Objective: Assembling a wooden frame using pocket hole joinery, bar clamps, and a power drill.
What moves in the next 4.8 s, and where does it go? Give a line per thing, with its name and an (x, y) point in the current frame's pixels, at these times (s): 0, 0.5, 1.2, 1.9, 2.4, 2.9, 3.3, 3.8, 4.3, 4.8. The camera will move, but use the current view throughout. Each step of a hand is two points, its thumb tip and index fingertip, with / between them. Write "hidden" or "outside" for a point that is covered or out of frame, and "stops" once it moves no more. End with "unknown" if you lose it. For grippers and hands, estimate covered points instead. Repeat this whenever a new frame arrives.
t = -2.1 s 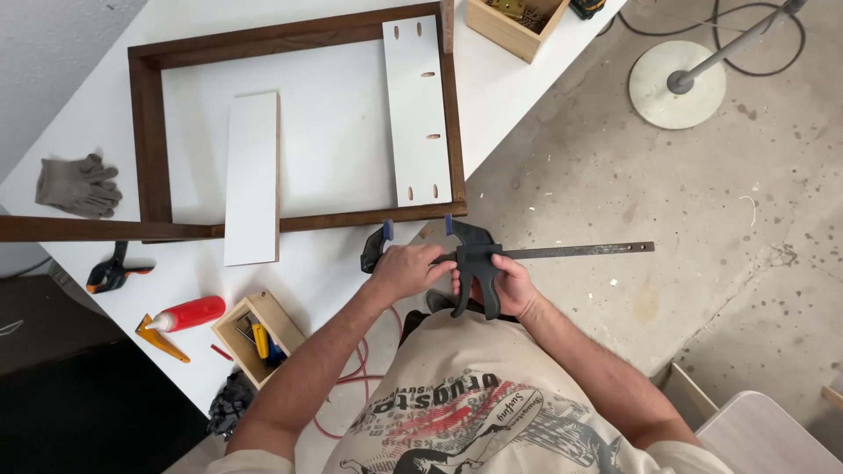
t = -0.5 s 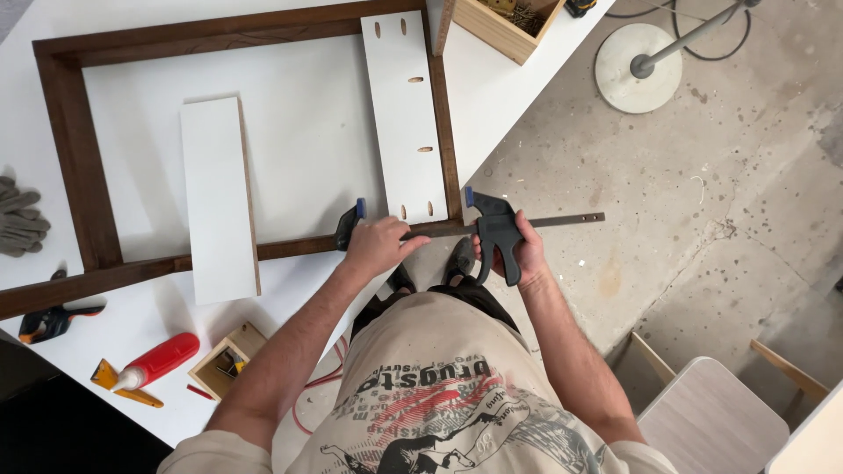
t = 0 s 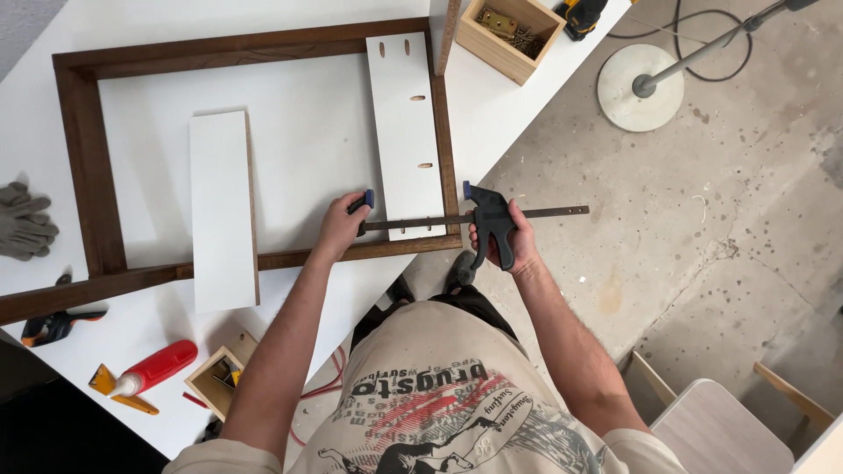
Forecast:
black bar clamp with blue pads: (479, 219) (473, 207) (466, 211) (468, 213) (471, 214) (472, 214) (472, 212) (464, 211) (452, 216) (452, 216)
left hand: (369, 205)/(362, 194) (356, 199)/(355, 184) (361, 206)/(361, 188) (371, 204)/(371, 186) (377, 205)/(374, 186) (379, 206)/(374, 186) (380, 206)/(375, 186) (389, 169)/(382, 164) (366, 202)/(350, 206) (393, 257)/(395, 242)
right hand: (513, 199)/(468, 212) (480, 211)/(468, 223) (477, 212)/(469, 225) (479, 213)/(474, 225) (478, 211)/(470, 226) (480, 212)/(472, 227) (491, 210)/(464, 228) (469, 190)/(480, 187) (431, 270)/(424, 246) (426, 288)/(423, 247)

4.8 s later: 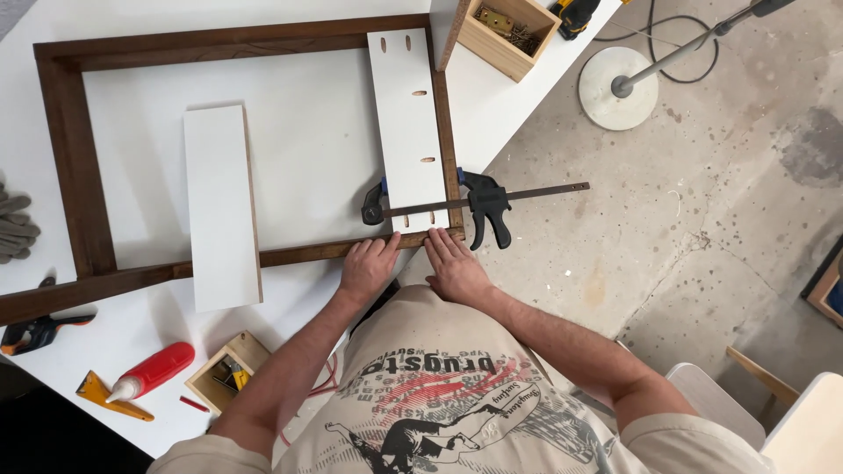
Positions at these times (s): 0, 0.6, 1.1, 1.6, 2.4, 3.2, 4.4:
left hand: (397, 250)/(399, 234) (395, 249)/(393, 234) (391, 167)/(379, 163) (394, 135)/(381, 132) (368, 36)/(372, 43) (374, 35)/(370, 51) (391, 235)/(386, 238)
right hand: (428, 280)/(426, 240) (426, 252)/(430, 236) (433, 167)/(450, 162) (430, 138)/(447, 139) (389, 71)/(407, 40) (384, 82)/(405, 49) (444, 226)/(458, 238)

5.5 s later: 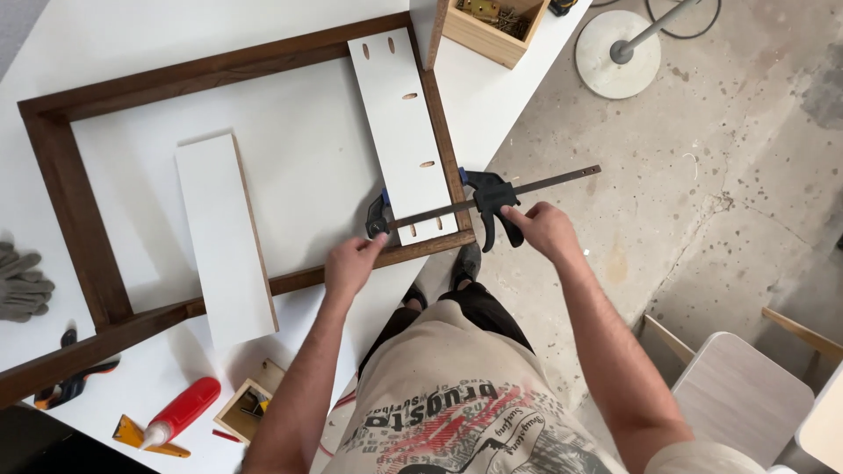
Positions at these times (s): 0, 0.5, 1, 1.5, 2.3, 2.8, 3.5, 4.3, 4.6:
left hand: (387, 236)/(375, 247) (389, 204)/(380, 203) (369, 198)/(368, 199) (364, 198)/(375, 202) (365, 197)/(371, 197) (366, 197)/(371, 195) (370, 197)/(367, 198) (405, 242)/(378, 240) (403, 233)/(377, 228)
right hand: (499, 211)/(525, 222) (490, 203)/(478, 226) (478, 209)/(488, 225) (486, 214)/(478, 232) (495, 199)/(476, 228) (479, 214)/(489, 229) (533, 169)/(528, 174) (498, 8)/(504, 13) (503, 7)/(506, 15)

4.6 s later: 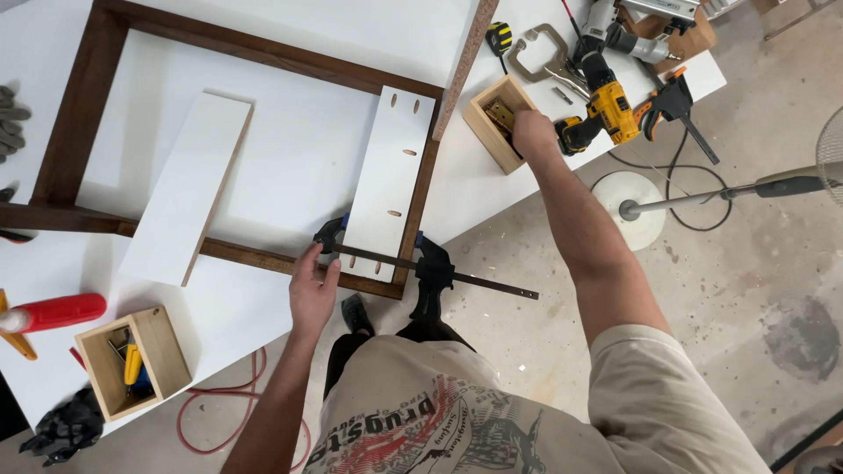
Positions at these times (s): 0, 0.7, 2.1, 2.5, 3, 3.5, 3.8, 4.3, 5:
left hand: (336, 262)/(318, 246) (358, 252)/(351, 242) (364, 265)/(361, 255) (363, 264)/(360, 257) (359, 270)/(356, 262) (377, 261)/(379, 253) (408, 264)/(395, 220) (376, 312)/(383, 301) outside
right hand: (523, 127)/(524, 134) (409, 220)/(403, 214) (406, 218)/(401, 207) (407, 218)/(401, 208) (520, 148)/(523, 140) (455, 216)/(443, 236) (445, 258)/(387, 242) (391, 266)/(368, 270) outside

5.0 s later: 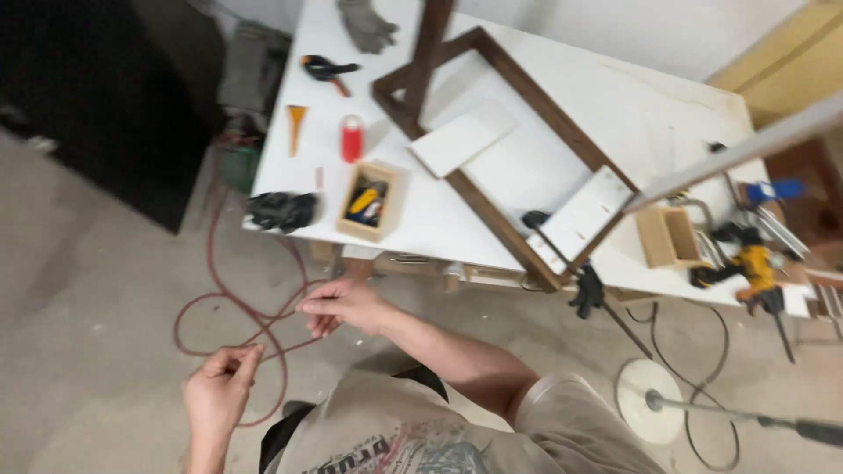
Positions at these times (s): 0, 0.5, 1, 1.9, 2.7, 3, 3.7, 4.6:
wooden box full of screws: hidden hidden hidden outside outside outside (83, 390) (454, 282)
left hand: (257, 351)/(254, 356) outside outside outside outside outside (35, 377)/(106, 360) (430, 283)/(429, 260)
right hand: (305, 307)/(300, 311) (25, 322)/(50, 325) outside outside outside outside (18, 435)/(66, 419) (435, 365)/(447, 359)

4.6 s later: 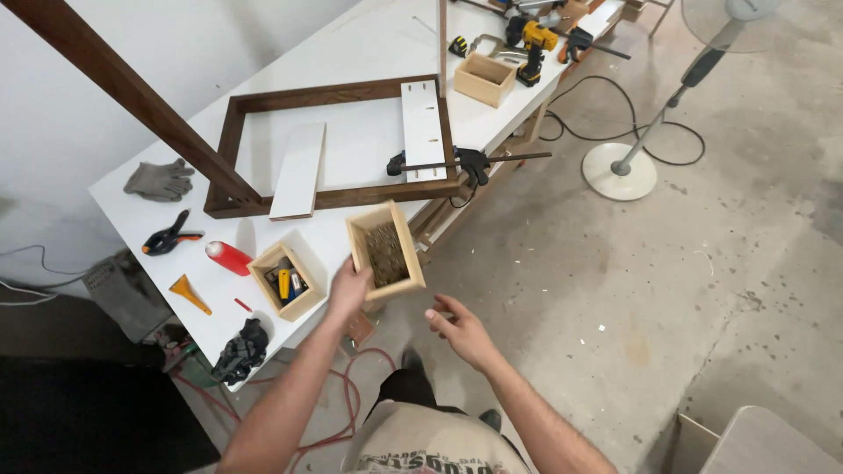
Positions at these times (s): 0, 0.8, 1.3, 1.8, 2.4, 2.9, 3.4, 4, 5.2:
wooden box full of screws: (386, 252) (359, 135) (358, 139) (352, 116) stops
yellow and black cordless drill: (532, 43) (532, 43) (532, 43) (532, 43) (441, 113) (352, 154) (346, 161) (341, 156) (334, 140)
left hand: (370, 271)/(358, 259) (341, 134)/(343, 127) (335, 136)/(335, 124) (358, 138)/(343, 125) (414, 147)/(413, 127) (362, 177)/(347, 160) (354, 172)/(342, 159) (348, 163)/(339, 156) (347, 134)/(341, 140)
right hand: (425, 309)/(435, 299) (446, 223)/(443, 227) (500, 96)/(499, 99) unknown

